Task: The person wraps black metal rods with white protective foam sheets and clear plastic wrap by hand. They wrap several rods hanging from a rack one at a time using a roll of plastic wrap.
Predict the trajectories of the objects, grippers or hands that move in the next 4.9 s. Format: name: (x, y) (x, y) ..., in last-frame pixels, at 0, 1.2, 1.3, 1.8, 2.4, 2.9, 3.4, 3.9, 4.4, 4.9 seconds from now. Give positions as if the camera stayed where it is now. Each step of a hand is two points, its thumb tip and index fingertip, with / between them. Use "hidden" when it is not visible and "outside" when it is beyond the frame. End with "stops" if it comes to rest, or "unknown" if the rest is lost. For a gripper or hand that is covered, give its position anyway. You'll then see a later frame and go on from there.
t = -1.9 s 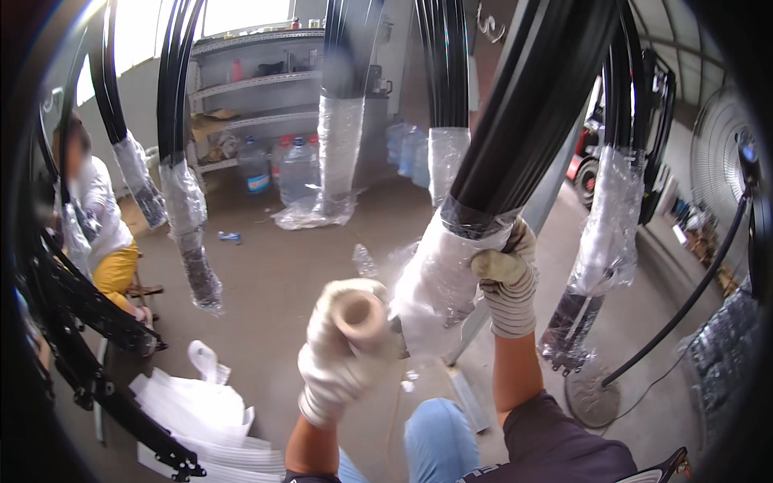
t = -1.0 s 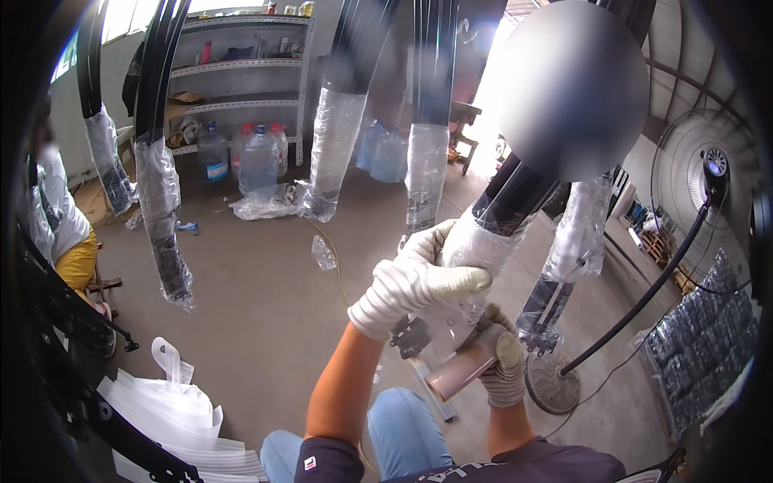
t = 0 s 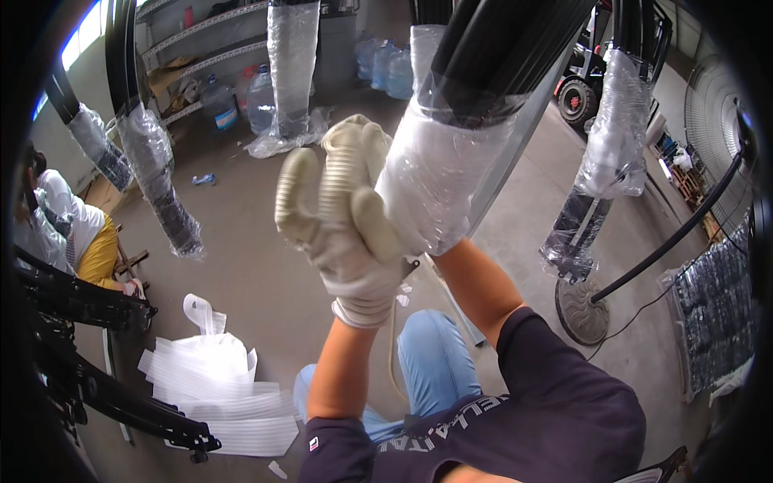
roll of clear plastic wrap: hidden (446, 283) (436, 285) (402, 239) (364, 188) (356, 248) (377, 278) (411, 277) (454, 261) (390, 236)
wrapped bundle of black metal rods: (477, 97) (477, 97) (477, 97) (446, 110) (465, 126) (467, 111) (499, 121) (461, 101) (461, 101) (425, 102)
left hand: (380, 203)/(363, 172) (396, 309)/(396, 283) (364, 230)/(345, 166) (367, 202)/(349, 166) (370, 217)/(373, 190) (346, 275)/(348, 239) (386, 308)/(385, 254) (415, 284)/(375, 241) (386, 242)/(379, 162) (391, 228)/(370, 186)
right hand: (368, 178)/(378, 152) (409, 303)/(419, 259) (394, 309)/(402, 264) (424, 206)/(424, 172) (408, 227)/(399, 202) (428, 248)/(478, 208) (400, 350)/(404, 276) (407, 310)/(441, 259) (431, 283)/(428, 241) (383, 187)/(389, 161)

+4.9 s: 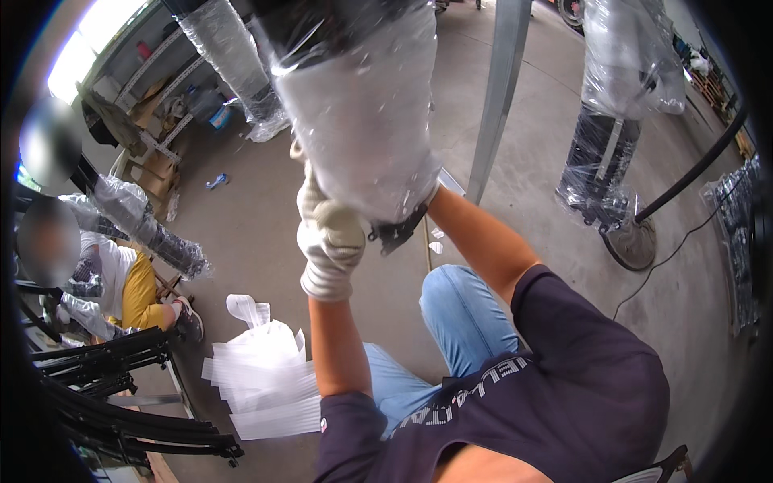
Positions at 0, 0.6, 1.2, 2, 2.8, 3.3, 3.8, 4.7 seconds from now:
roll of clear plastic wrap: (362, 212) (287, 201) (399, 227) hidden (391, 218) (368, 241) (385, 249) hidden
wrapped bundle of black metal rods: (350, 48) (329, 82) (384, 24) (383, 87) (379, 107) (356, 122) (375, 121) (369, 118)
left hand: (353, 207)/(326, 162) (308, 186)/(297, 177) (395, 248)/(369, 225) (382, 217)/(370, 159) (407, 181)/(390, 169) (396, 200)/(372, 160) (412, 200)/(381, 161) (405, 257)/(358, 177)
right hand: (352, 153)/(354, 121) (363, 211)/(360, 142) (437, 245)/(420, 172) (431, 175)/(428, 147) (429, 206)/(406, 206) (373, 241)/(385, 210) (385, 268)/(397, 217) (349, 181)/(354, 152)

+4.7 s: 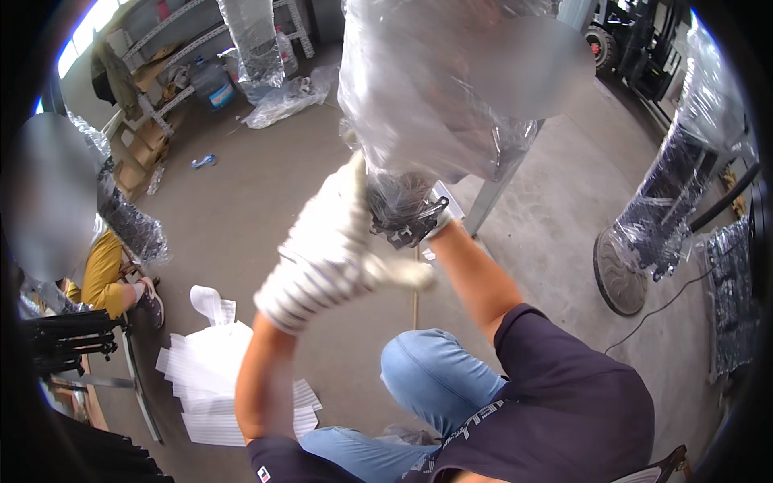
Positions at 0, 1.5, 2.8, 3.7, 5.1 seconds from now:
roll of clear plastic wrap: hidden (387, 295) (294, 206) hidden (516, 372)
wrapped bundle of black metal rods: (435, 72) (398, 108) (431, 55) (374, 33) (506, 12)
left hand: (426, 278)/(382, 162) (400, 315)/(386, 285) (332, 224)/(287, 194) (367, 219)/(355, 187) (435, 211)/(455, 148)
right hand: (360, 173)/(371, 141) (360, 274)/(336, 190) (370, 240)/(360, 174) (395, 175)/(386, 133) (540, 407)/(522, 316)

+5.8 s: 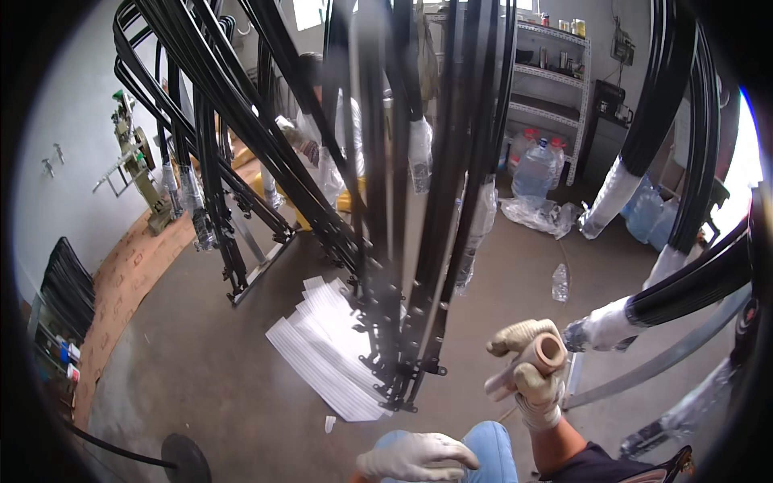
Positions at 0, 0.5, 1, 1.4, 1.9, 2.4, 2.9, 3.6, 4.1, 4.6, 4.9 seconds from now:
roll of clear plastic wrap: (527, 367) outside hidden hidden hidden hidden hidden hidden hidden hidden hidden
bundle of bare black metal rods with brackets: (405, 205) (405, 205) outside outside outside outside hidden (664, 63) (677, 25) stops
left hand: (455, 469)/(471, 455) outside outside unknown
right hand: (518, 368)/(517, 341) (468, 62)/(482, 65) unknown

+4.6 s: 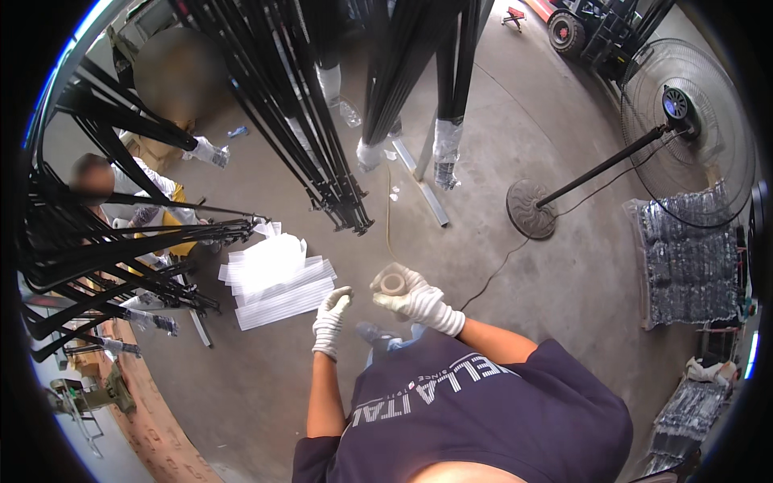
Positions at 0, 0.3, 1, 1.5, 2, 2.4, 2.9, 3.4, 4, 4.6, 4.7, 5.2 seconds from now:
roll of clear plastic wrap: (393, 284) (445, 261) (327, 336) (303, 334) (300, 296) (340, 265) stops
bundle of bare black metal rods with brackets: (284, 103) (284, 103) (284, 103) (284, 103) (284, 103) (284, 103) (284, 103) (284, 103) (284, 103) (332, 150) (329, 148) (329, 142)
white foam sheet: (285, 295) (285, 295) (285, 295) (284, 297) (294, 278) (323, 255) (345, 240) (359, 236) (334, 270) (357, 216) (358, 214) (354, 207)
left hand: (347, 297)/(348, 289) (376, 286)/(376, 278) (344, 328)/(340, 326) (309, 336)/(315, 334) (308, 292)/(306, 295) (350, 268)/(342, 268) (346, 273)/(332, 271) (343, 246)/(340, 239) (339, 255)/(335, 249) (322, 182)/(319, 175) (325, 178)/(320, 173) (313, 181)/(312, 173)
right hand: (376, 298)/(380, 284) (422, 276)/(424, 263) (327, 302)/(330, 297) (313, 288)/(311, 281) (324, 253)/(316, 255) (372, 222)/(362, 222) (399, 212)/(393, 213) (420, 212)/(418, 210) (363, 256)/(359, 254) (361, 182)/(359, 179) (359, 179)/(357, 176) (366, 170)/(359, 164)

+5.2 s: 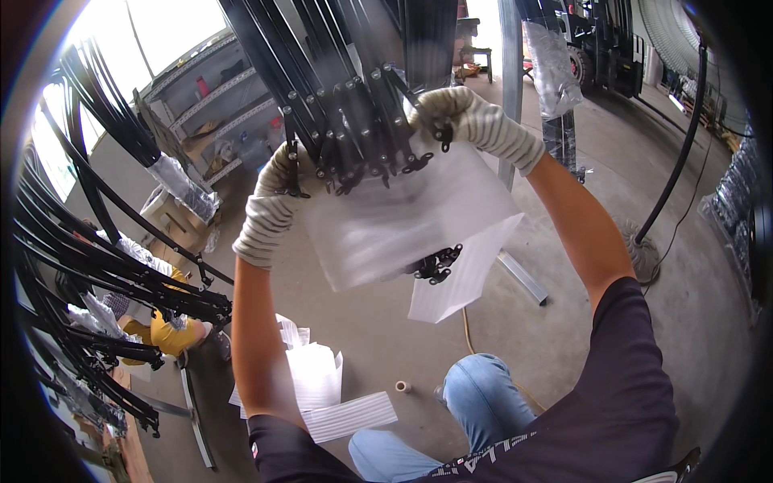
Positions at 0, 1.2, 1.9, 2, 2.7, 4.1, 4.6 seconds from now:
bundle of bare black metal rods with brackets: (344, 85) (329, 78) (321, 74) (317, 75) (315, 87) (343, 67) (360, 52)
white foam sheet: (417, 223) (410, 205) (374, 202) (369, 208) (365, 221) (390, 223) (394, 207)
left hand: (312, 167)/(310, 148) (309, 99)/(334, 103) (297, 124)/(331, 111) (284, 133)/(326, 113) (262, 144)/(302, 123) (367, 99)/(377, 86) (381, 103)/(371, 82)
right hand: (429, 135)/(412, 117) (400, 78)/(411, 40) (338, 87)/(361, 77) (351, 108)/(351, 88) (363, 98)/(352, 107) (401, 108)/(396, 110) (408, 134)/(406, 124)

